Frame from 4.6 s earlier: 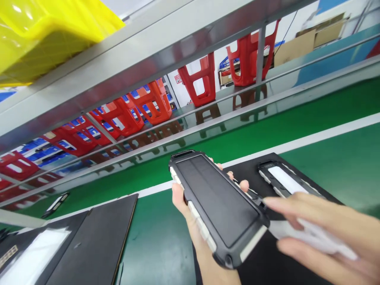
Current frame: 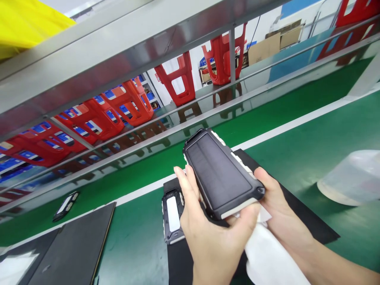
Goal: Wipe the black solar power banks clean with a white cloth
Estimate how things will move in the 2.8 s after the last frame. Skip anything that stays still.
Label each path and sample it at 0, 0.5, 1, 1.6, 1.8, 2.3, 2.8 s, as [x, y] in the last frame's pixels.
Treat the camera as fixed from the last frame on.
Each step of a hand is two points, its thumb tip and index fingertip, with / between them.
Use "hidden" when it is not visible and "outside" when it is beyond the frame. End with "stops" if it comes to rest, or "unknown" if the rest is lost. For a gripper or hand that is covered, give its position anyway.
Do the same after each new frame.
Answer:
black solar power bank: [221, 173] [221, 174] [244, 187] [252, 196] [254, 197] [249, 193] [243, 191]
white cloth: [270, 253] [264, 254] [296, 255] [289, 212] [288, 210] [277, 199] [277, 199]
left hand: [240, 197]/[173, 169] [249, 204]/[181, 164] [262, 216]/[235, 185] [262, 196]/[249, 188] [264, 208]/[252, 177] [246, 194]/[243, 170] [216, 180]/[233, 169]
right hand: [242, 169]/[213, 181] [246, 164]/[206, 184] [259, 173]/[236, 199] [263, 192]/[247, 183] [263, 192]/[249, 183] [256, 186]/[242, 176] [246, 172]/[236, 167]

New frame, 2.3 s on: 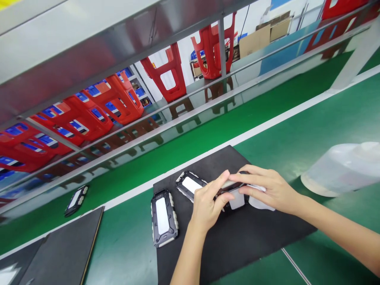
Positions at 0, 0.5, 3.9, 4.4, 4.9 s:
left hand: [231, 194]/[227, 171] [200, 182]/[219, 168] unknown
right hand: [240, 185]/[227, 177] [230, 173]/[220, 167] unknown

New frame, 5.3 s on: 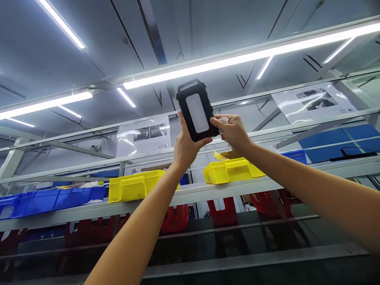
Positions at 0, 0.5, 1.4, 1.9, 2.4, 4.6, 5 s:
black solar power bank: [197, 112] [195, 97] outside outside outside outside outside
white cloth: [223, 124] [219, 110] outside outside outside hidden outside
left hand: [212, 138]/[177, 112] [210, 122]/[175, 98] outside outside outside outside outside
right hand: [209, 118]/[209, 123] [206, 105]/[207, 109] outside outside outside unknown

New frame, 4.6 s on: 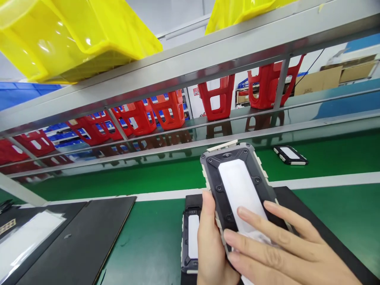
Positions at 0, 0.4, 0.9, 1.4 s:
white cloth: hidden [251, 251] [238, 209] [302, 228]
left hand: [212, 189]/[254, 183] [203, 186]/[239, 173] [212, 183]/[239, 176] [195, 183]/[227, 169]

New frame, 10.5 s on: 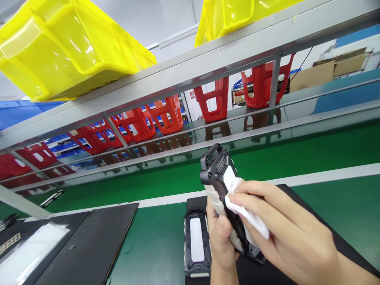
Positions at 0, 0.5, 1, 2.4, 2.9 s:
white cloth: [245, 206] [224, 193] [276, 255] [273, 249] [226, 183]
black solar power bank: hidden [220, 197] [210, 196] [221, 205] hidden
right hand: [249, 209]/[234, 204] [237, 203]/[216, 189] [272, 252]/[253, 245] [271, 242]/[251, 240] [238, 179]/[211, 161]

